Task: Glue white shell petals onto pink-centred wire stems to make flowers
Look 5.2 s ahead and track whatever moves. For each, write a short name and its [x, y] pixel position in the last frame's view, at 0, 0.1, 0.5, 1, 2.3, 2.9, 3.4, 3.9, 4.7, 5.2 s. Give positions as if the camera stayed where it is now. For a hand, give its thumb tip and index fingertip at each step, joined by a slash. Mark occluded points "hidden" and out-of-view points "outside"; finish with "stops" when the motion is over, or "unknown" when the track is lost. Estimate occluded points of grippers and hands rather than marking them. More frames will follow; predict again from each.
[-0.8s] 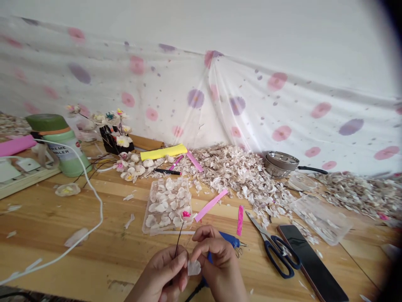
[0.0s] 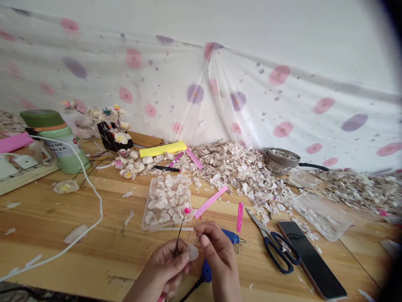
wire stem with pink-centred shell flower: [180, 233] [180, 233] [181, 236] [184, 237] [185, 239] [132, 212] [145, 175] [143, 175] [132, 176] [124, 177]
white shell petal: [193, 253] [193, 254] [199, 240] [194, 225] [193, 225] hidden hidden hidden hidden hidden
left hand: [190, 250]/[181, 263] [191, 250]/[182, 262] [183, 241]/[188, 262] [184, 244]/[186, 265] [184, 249]/[184, 274] [136, 222]/[151, 220] [148, 168]/[157, 165] [143, 173]/[151, 172] unknown
right hand: [201, 238]/[194, 237] [195, 245]/[192, 252] [197, 236]/[197, 244] [195, 224]/[193, 229] [195, 225]/[194, 228] [205, 239]/[208, 248] unknown

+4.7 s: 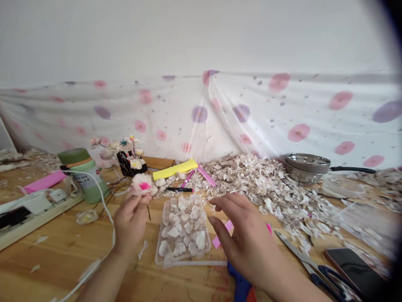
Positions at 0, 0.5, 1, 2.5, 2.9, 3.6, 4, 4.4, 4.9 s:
wire stem with pink-centred shell flower: [143, 203] [136, 204] [145, 209] [149, 208] [148, 207] [147, 208] [147, 208] [149, 209] [155, 216]
right hand: [215, 218]/[209, 210] [210, 217]/[206, 221] [211, 233]/[209, 247] [194, 197]/[195, 194] [196, 203]/[196, 198] [195, 203]/[196, 198] [196, 202]/[197, 197] [195, 203]/[196, 198] [190, 194]/[191, 196]

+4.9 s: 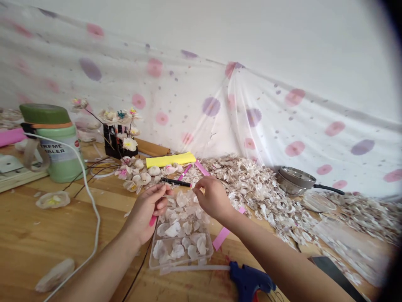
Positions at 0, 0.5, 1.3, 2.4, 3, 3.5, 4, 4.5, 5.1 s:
wire stem with pink-centred shell flower: [160, 210] [160, 213] [152, 209] [151, 210] [153, 213] [160, 217] [162, 217] [164, 217] [166, 213]
left hand: [171, 187]/[169, 188] [182, 194]/[174, 190] [155, 183]/[161, 186] [155, 183]/[159, 186] [163, 184]/[164, 189] [184, 199]/[179, 206] [186, 206]/[181, 205] [187, 212]/[182, 209] [188, 208]/[184, 207]
right hand: [195, 188]/[196, 191] [188, 189]/[188, 193] [179, 216]/[182, 216] [177, 220]/[179, 225] [186, 204]/[190, 211] [181, 204]/[188, 211] [189, 196]/[190, 204] [192, 198]/[194, 197] [183, 206]/[186, 204]

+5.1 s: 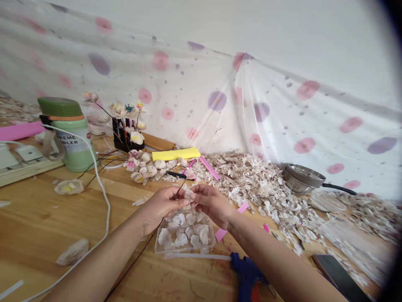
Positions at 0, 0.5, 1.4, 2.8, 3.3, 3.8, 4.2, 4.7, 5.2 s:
wire stem with pink-centred shell flower: [171, 204] [171, 200] [173, 202] hidden hidden [200, 192] [236, 230] [186, 184] [180, 187]
white shell petal: [189, 194] [189, 199] [189, 195] hidden hidden [216, 189] [251, 236] [263, 233] [261, 237]
blue-handled scissors: hidden [310, 274] [310, 274] [310, 274] [304, 272] [306, 259] [307, 263] stops
right hand: [187, 198]/[190, 196] [194, 208]/[191, 200] [186, 185]/[180, 184] [282, 252]/[277, 252] [324, 300]/[307, 274] [308, 263]/[301, 251] [253, 242]/[244, 239] [262, 235]/[257, 238] [261, 238]/[257, 242]

